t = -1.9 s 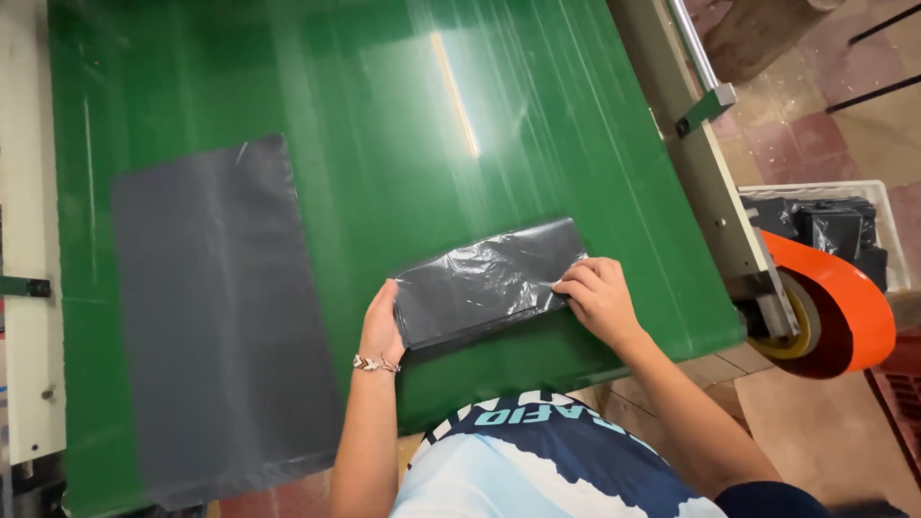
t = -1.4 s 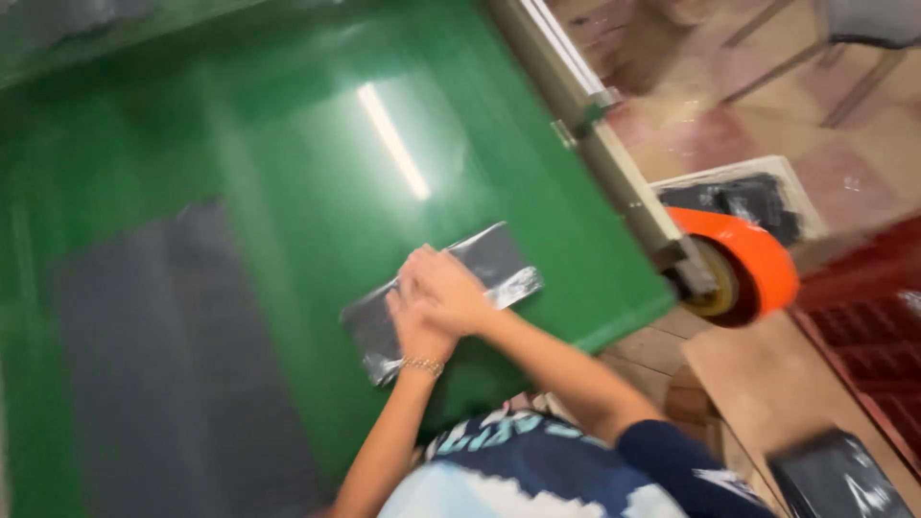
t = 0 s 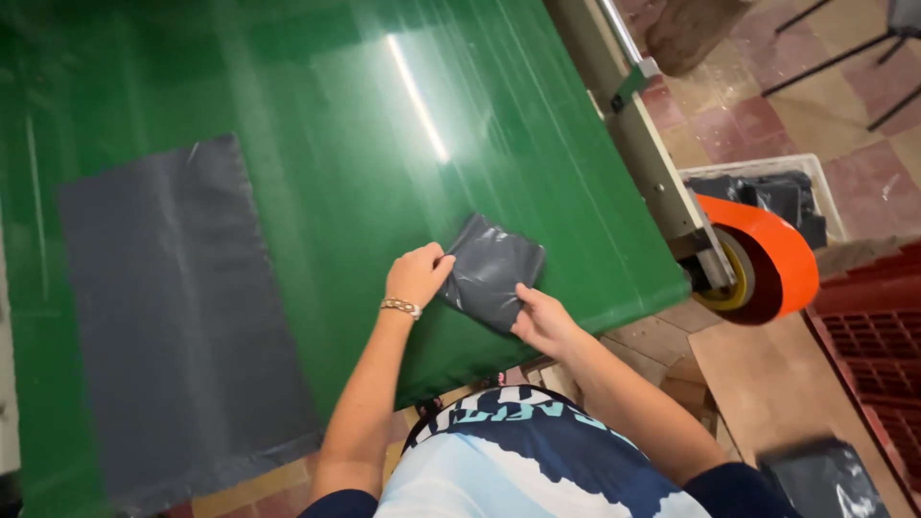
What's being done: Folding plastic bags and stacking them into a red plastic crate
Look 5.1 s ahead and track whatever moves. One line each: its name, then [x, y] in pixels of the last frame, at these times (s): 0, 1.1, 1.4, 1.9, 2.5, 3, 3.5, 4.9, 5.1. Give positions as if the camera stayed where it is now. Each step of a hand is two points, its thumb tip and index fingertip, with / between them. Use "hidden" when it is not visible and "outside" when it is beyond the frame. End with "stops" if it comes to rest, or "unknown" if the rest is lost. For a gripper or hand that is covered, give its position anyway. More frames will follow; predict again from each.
dark gray plastic bag: [184, 319] [173, 335] [166, 333] [209, 247] [211, 251] [186, 270] [177, 282] [293, 297] [406, 285]
left hand: [456, 259]/[436, 267] [166, 495]/[135, 465] [95, 505]/[112, 467] [45, 212]/[49, 211] [98, 223]/[102, 227] [24, 265]/[82, 263] [109, 359]/[93, 341] [198, 314]/[175, 317] [345, 280]/[326, 274]
right hand: [516, 284]/[505, 287] [265, 461]/[228, 454] [247, 461]/[207, 444] [179, 171]/[192, 170] [207, 176]/[215, 161] [223, 276]/[197, 273] [220, 297]/[204, 288] [287, 322]/[317, 290] [408, 312]/[448, 275]

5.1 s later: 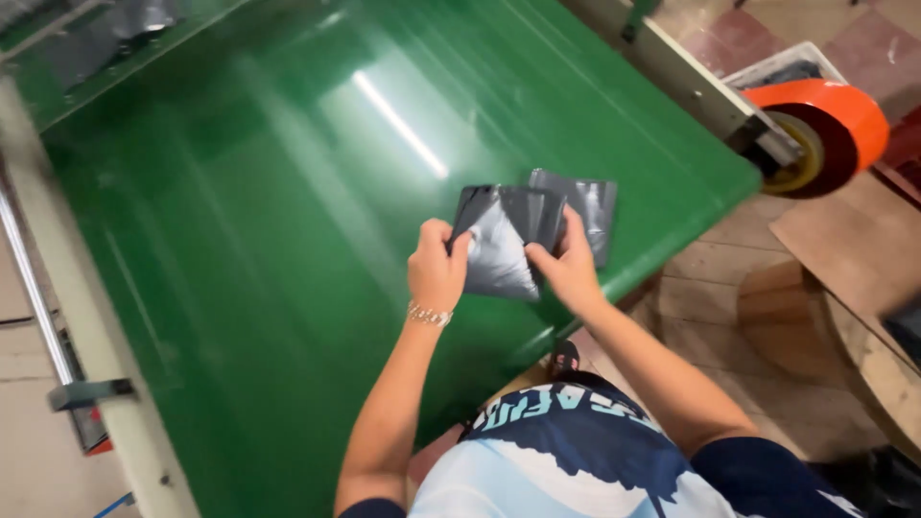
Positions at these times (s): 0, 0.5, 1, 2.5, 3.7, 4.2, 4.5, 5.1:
dark gray plastic bag: [583, 210] [574, 228] [582, 229] outside hidden hidden hidden hidden
dark gray plastic bag: [504, 239] [558, 225] [569, 225] outside hidden hidden hidden hidden
left hand: [465, 233]/[445, 235] [540, 205]/[521, 212] [559, 203]/[548, 195] outside/[902, 320] [658, 363]/[656, 365] [530, 380]/[529, 382] [492, 394]/[493, 394] [421, 374]/[408, 366]
right hand: [529, 246]/[555, 202] [591, 222]/[613, 186] [594, 226]/[624, 165] outside unknown

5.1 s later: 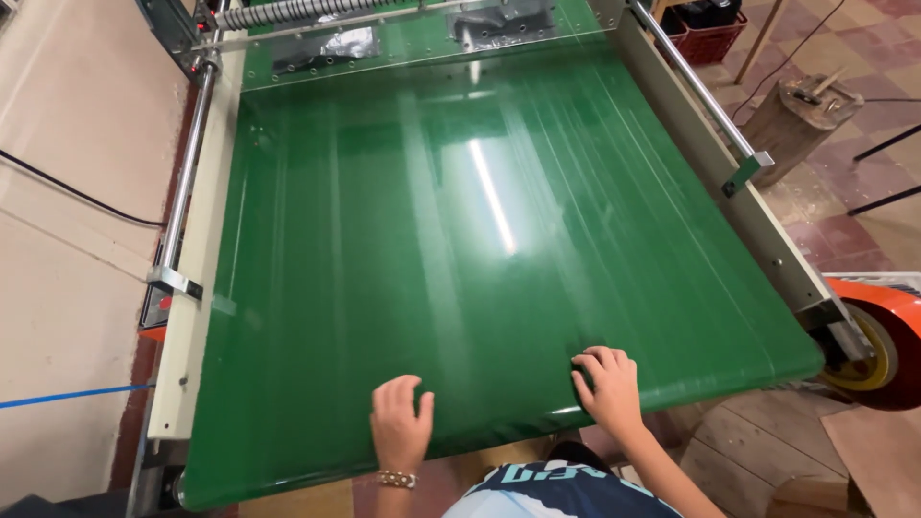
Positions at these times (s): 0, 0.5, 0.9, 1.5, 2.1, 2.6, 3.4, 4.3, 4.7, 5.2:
crinkled dark gray plastic bag: [502, 20] [502, 20] [502, 20] [502, 20] [502, 20] [502, 20] [550, 311] [555, 314] [570, 309] [574, 305]
left hand: [428, 395]/[420, 383] [411, 395]/[408, 392] [410, 394]/[408, 391] [442, 382]/[439, 375] [510, 377]/[511, 372] [563, 358]/[559, 354] [632, 199]/[645, 196] [625, 137]/[627, 140] [645, 170]/[638, 176] [654, 168]/[644, 172]
right hand: [575, 372]/[576, 363] [577, 370]/[576, 364] [577, 370]/[578, 361] [613, 379]/[614, 367] [640, 375]/[641, 364] [661, 359]/[674, 336] [670, 230]/[679, 212] [653, 186]/[656, 181] [624, 170]/[625, 163] [612, 171]/[618, 163]

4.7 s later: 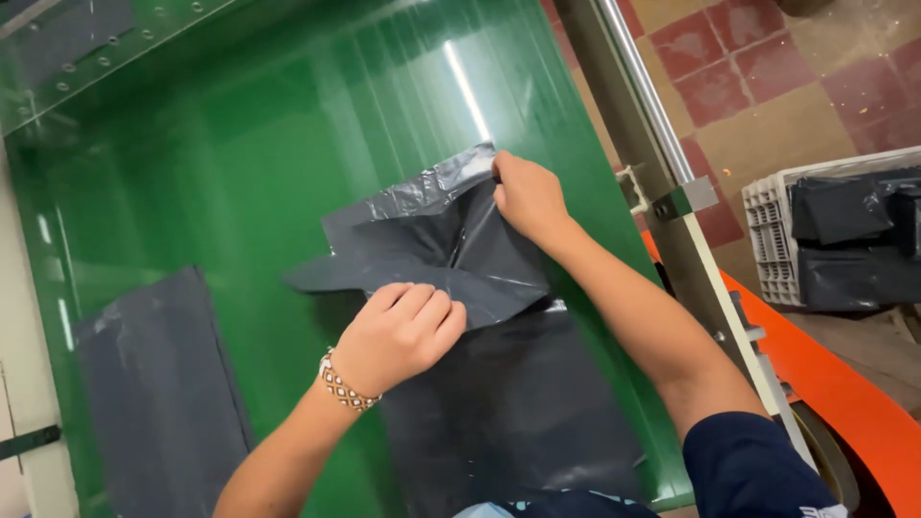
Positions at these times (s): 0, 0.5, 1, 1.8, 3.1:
crinkled dark gray plastic bag: [482, 338] [467, 339] [463, 336] [477, 331] [487, 338]
left hand: [454, 308]/[446, 314] [447, 334]/[439, 330] [442, 237]/[442, 245] [491, 222]/[505, 197] [460, 185]/[456, 178]
right hand: [503, 185]/[501, 174] [485, 189]/[489, 180] [465, 193]/[463, 170] [482, 176]/[482, 152] [507, 265]/[529, 251]

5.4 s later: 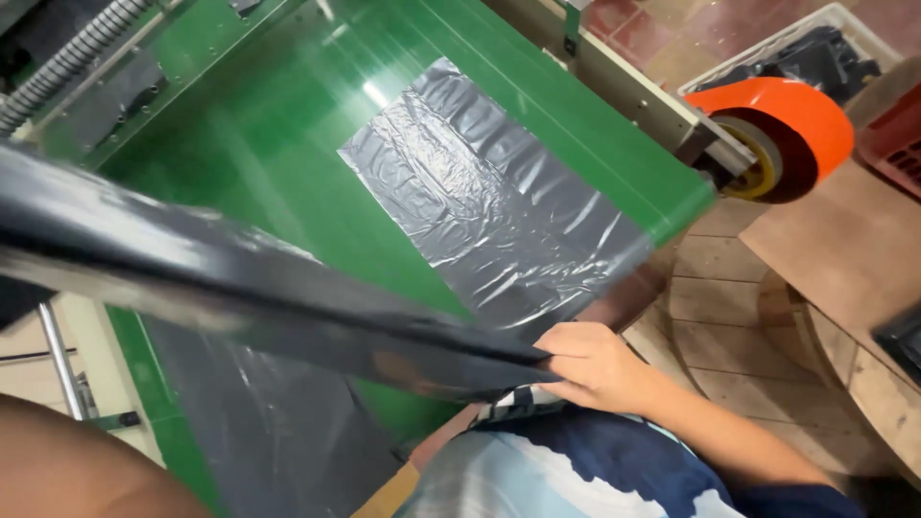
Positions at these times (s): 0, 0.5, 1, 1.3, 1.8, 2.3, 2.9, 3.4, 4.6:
crinkled dark gray plastic bag: [245, 288] [189, 317] [435, 184] [476, 185] [479, 187] [477, 193] [463, 204] [447, 193] [420, 138]
right hand: [532, 383]/[549, 376] [484, 365]/[472, 341] [586, 265]/[588, 230] [591, 254]/[595, 227] [596, 252]/[598, 225] [599, 246]/[601, 216] [592, 255]/[632, 236] [540, 184]/[545, 152] [517, 139]/[520, 119]

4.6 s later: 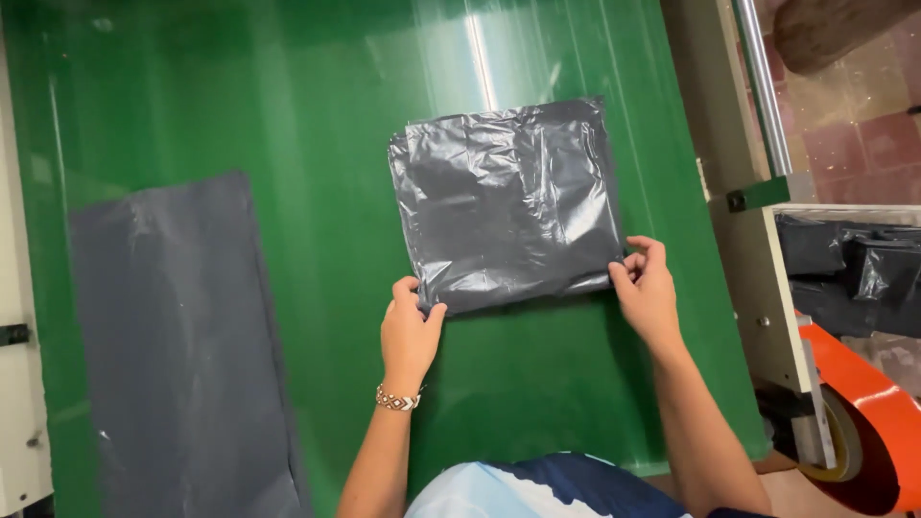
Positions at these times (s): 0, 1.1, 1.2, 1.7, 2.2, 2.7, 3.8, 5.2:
crinkled dark gray plastic bag: [507, 206] [507, 262] [504, 257] [509, 264] [529, 291] [550, 281] outside outside
dark gray plastic bag: [184, 353] [184, 353] [184, 353] [184, 353] [184, 353] [184, 353] [218, 350] hidden
left hand: [443, 309]/[414, 286] [371, 196]/[446, 208] [383, 214]/[432, 222] [461, 316]/[457, 306] [500, 267]/[506, 306] [522, 254]/[504, 239] outside unknown
right hand: [613, 271]/[629, 247] [587, 269]/[583, 268] [598, 284]/[587, 282] [581, 288]/[571, 271] [526, 356]/[524, 335] [580, 311]/[589, 299] outside/[298, 509] outside

